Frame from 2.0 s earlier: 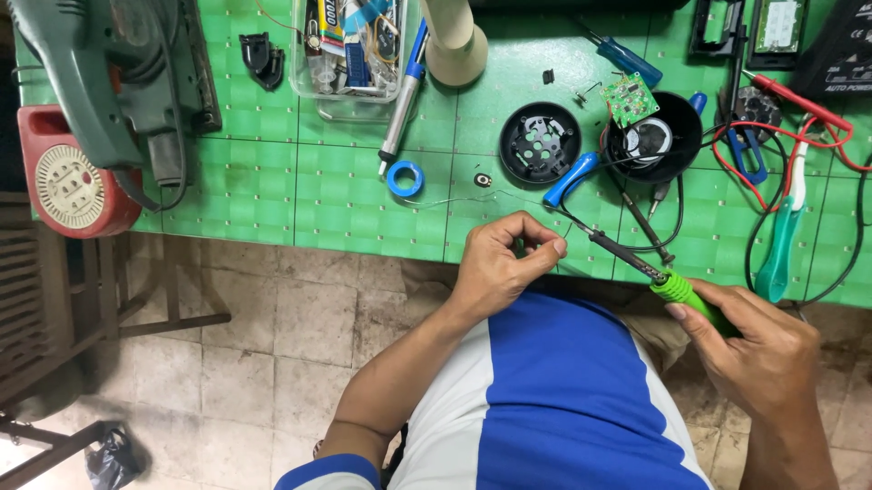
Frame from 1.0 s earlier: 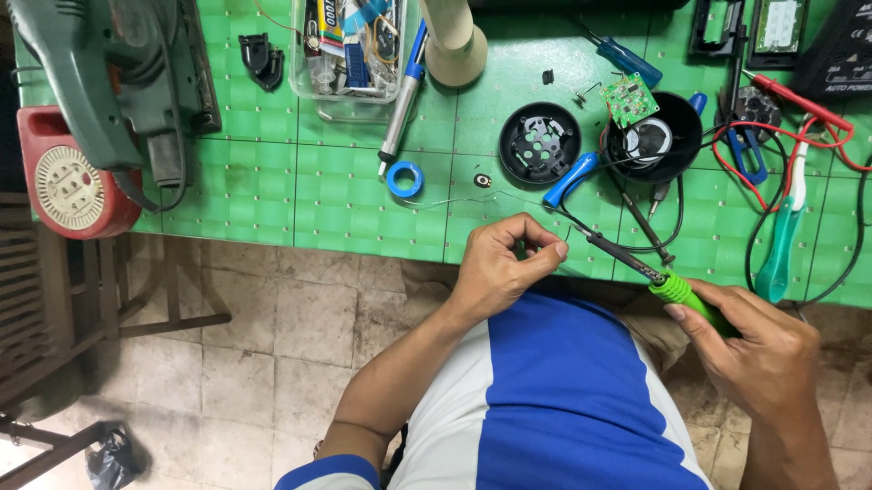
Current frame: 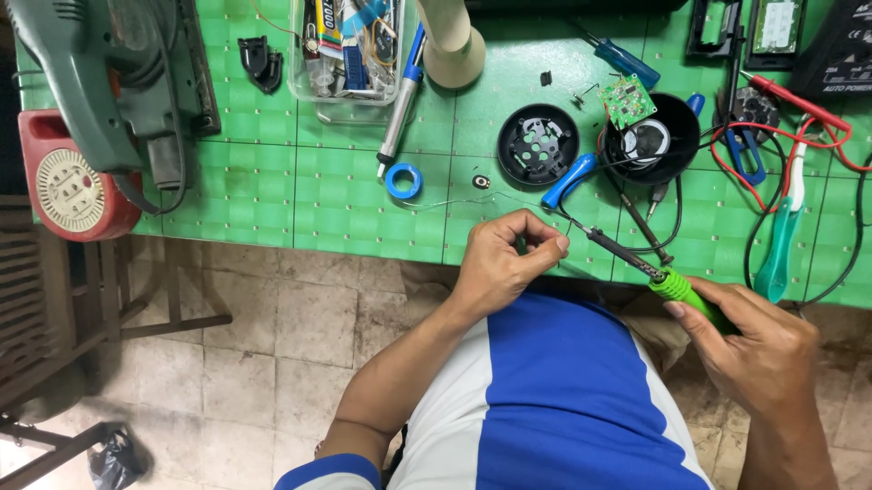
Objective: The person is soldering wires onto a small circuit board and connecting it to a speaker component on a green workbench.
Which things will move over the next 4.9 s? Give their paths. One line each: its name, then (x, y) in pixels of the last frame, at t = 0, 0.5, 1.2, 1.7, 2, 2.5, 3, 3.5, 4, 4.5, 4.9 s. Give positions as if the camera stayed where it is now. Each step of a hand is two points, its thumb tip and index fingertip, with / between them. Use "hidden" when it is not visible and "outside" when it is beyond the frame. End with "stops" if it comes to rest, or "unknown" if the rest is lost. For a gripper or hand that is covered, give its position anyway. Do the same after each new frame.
short thin black wire: (567, 233) (568, 232) (567, 232) (567, 232) (568, 234) (567, 233) (565, 236) (549, 241) (533, 215) (540, 218) (541, 218)
left hand: (564, 241)/(556, 250) (564, 239)/(552, 249) (564, 239)/(555, 248) (563, 241)/(554, 251) (565, 243)/(553, 253) (563, 242)/(553, 251) (562, 242)/(560, 247) (543, 231)/(544, 230) (531, 222)/(527, 219) (539, 225)/(537, 223) (540, 226)/(538, 223)

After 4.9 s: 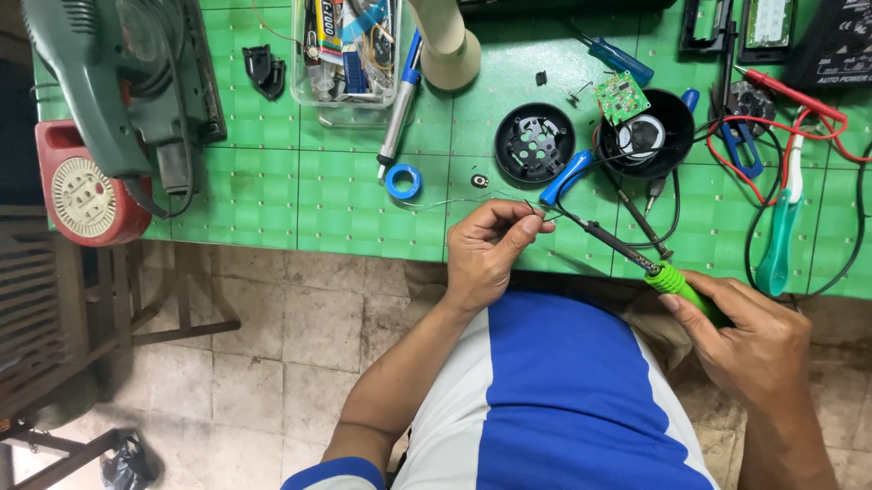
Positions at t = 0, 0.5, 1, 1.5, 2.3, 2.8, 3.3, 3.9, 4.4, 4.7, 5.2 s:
green-handled soldering iron: (664, 278) (662, 277) (661, 277) (662, 277) (661, 278) (660, 276) (661, 275) (670, 284) (707, 281) (734, 276) (838, 237)
short thin black wire: (537, 214) (537, 212) (534, 209) (533, 207) (532, 207) (533, 208) (532, 207) (508, 195) (524, 147) (543, 132) (546, 86)
left hand: (536, 221)/(534, 219) (536, 221)/(534, 216) (534, 217)/(534, 214) (533, 211)/(532, 211) (531, 212)/(530, 212) (532, 212)/(531, 211) (531, 212)/(530, 212) (508, 203)/(510, 204) (520, 157)/(526, 154) (539, 143)/(546, 138) (547, 95)/(540, 102)
right hand: (669, 294)/(684, 275) (668, 294)/(680, 274) (666, 295)/(680, 274) (666, 296)/(682, 275) (665, 300)/(682, 276) (664, 295)/(680, 275) (665, 294)/(681, 274) (676, 300)/(690, 282) (715, 298)/(730, 278) (740, 294)/(762, 274) (832, 255)/(834, 238)

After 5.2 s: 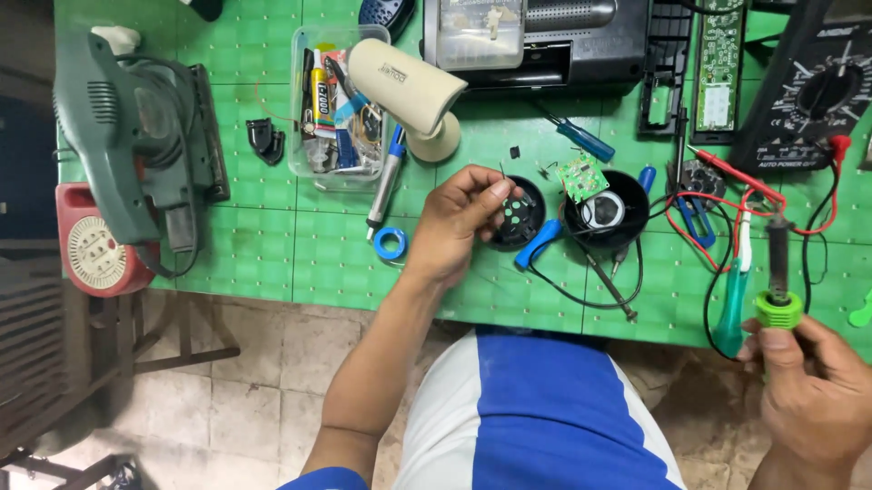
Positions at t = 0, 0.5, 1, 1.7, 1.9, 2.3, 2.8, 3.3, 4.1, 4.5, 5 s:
green-handled soldering iron: (779, 306) (740, 262) (710, 241) (701, 225) (699, 230) (701, 232) (699, 233) (688, 233) (726, 256) outside outside
short thin black wire: (507, 177) (539, 150) (541, 146) (542, 142) (543, 138) (547, 137) (546, 144) stops
left hand: (508, 186)/(504, 189) (533, 150)/(536, 151) (541, 151)/(541, 148) (541, 143)/(542, 149) (543, 142)/(540, 143) (549, 139)/(544, 139) (545, 143)/(538, 139) stops
right hand: (774, 324)/(777, 306) (742, 275)/(740, 263) (713, 260)/(729, 239) (718, 237)/(712, 225) (708, 249)/(722, 224) (711, 252)/(730, 233) (712, 252)/(727, 234) (707, 248)/(718, 231) (747, 276)/(758, 255) outside outside

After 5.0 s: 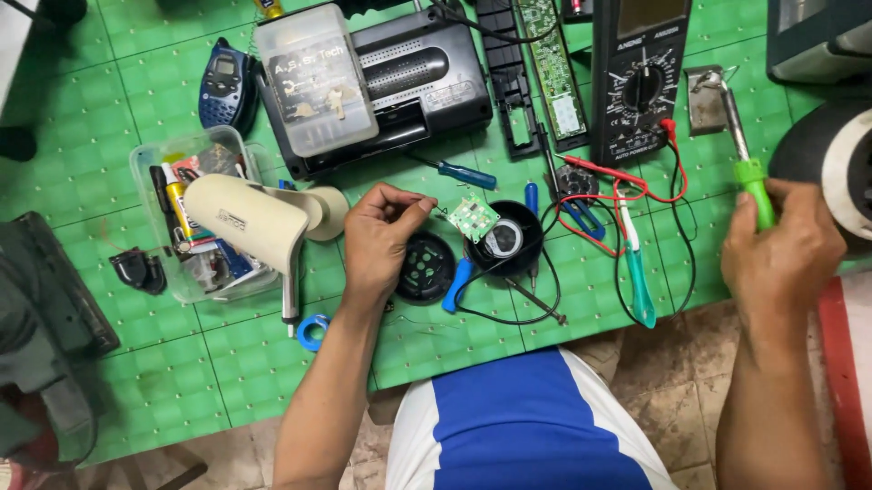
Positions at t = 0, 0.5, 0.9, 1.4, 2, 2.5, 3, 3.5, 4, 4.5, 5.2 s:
green-handled soldering iron: (748, 171) (678, 246) (580, 254) (577, 251) (770, 151) (759, 177) (758, 181) (711, 240) (670, 252) (608, 251) (590, 249)
right hand: (751, 200)/(770, 193) (683, 277)/(687, 252) (605, 264)/(604, 246) (603, 259)/(602, 241) (772, 180)/(791, 167) (760, 205)/(784, 197) (761, 217)/(782, 204) (733, 259)/(726, 245) (695, 269)/(686, 249) (633, 267)/(630, 246) (616, 263)/(616, 243)

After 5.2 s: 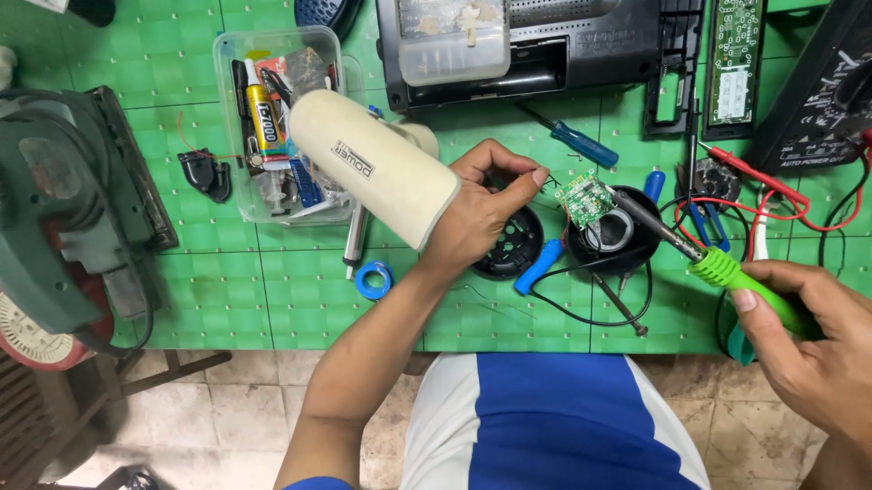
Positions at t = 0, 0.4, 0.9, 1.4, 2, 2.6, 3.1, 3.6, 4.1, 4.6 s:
green-handled soldering iron: (714, 267) (707, 269) (703, 267) (702, 270) (702, 266) (697, 265) stops
right hand: (746, 292)/(751, 268) (740, 292)/(744, 267) (737, 291)/(738, 265) (735, 293)/(735, 266) (737, 291)/(736, 264) (729, 293)/(732, 263) stops

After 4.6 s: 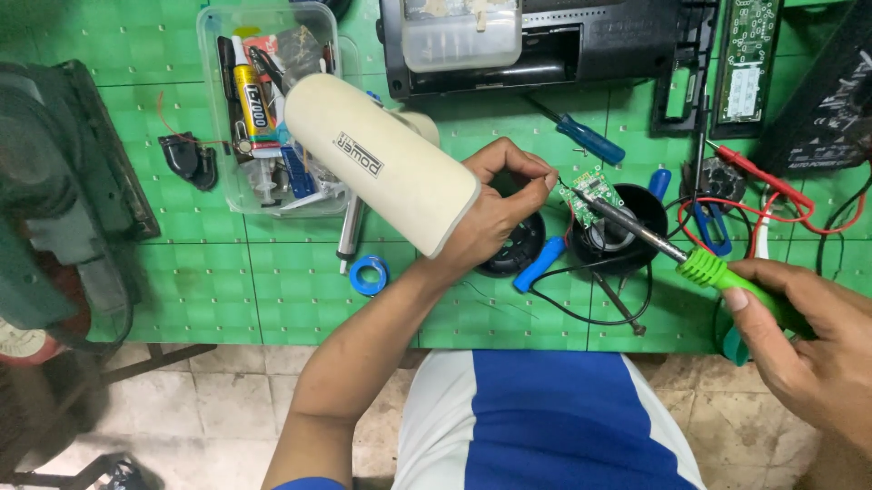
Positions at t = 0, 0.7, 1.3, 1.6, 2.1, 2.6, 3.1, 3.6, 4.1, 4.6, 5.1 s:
green-handled soldering iron: (700, 267) (700, 267) (701, 267) (702, 266) (703, 266) (702, 266) (702, 264) (702, 263) (720, 264) (702, 265) (702, 263)

